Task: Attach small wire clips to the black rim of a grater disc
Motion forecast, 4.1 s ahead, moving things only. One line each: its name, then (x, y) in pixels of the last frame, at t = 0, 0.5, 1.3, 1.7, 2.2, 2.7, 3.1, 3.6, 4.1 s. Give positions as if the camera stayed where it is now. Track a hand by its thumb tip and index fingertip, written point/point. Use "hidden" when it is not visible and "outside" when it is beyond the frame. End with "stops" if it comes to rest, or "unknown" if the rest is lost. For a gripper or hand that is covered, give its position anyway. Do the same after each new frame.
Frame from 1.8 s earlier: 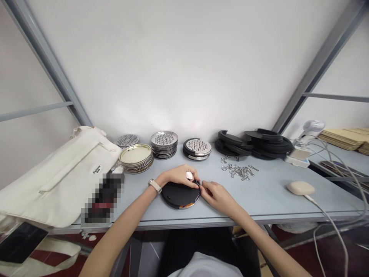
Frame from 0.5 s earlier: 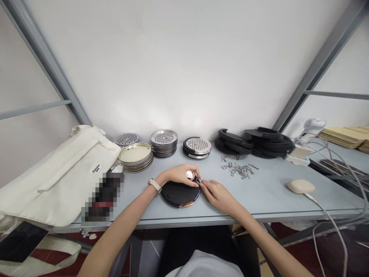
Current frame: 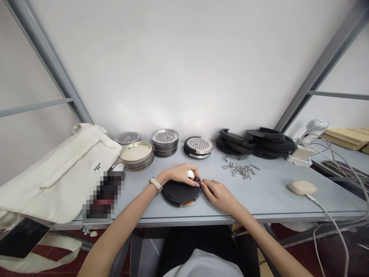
left hand: (198, 187)/(197, 180) (198, 186)/(197, 179) (197, 186)/(198, 180) (197, 186)/(198, 181) (198, 187)/(199, 180) (198, 186)/(199, 180) (200, 179)/(197, 180) (200, 180)/(199, 181) (197, 187)/(199, 181)

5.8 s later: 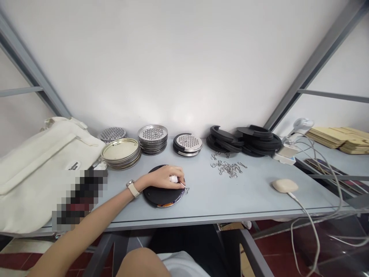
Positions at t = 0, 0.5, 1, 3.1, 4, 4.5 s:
black round grater disc: (164, 189) (164, 189) (164, 188) (164, 186) (172, 191) (171, 190)
small wire clip: (187, 189) (186, 189) (186, 188) (189, 180) stops

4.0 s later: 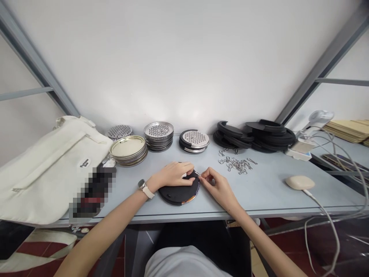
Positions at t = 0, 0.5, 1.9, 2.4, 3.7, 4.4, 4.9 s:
right hand: (202, 177)/(204, 181) (203, 178)/(202, 181) (201, 180)/(200, 183) (200, 179)/(197, 175) (200, 179)/(200, 182) stops

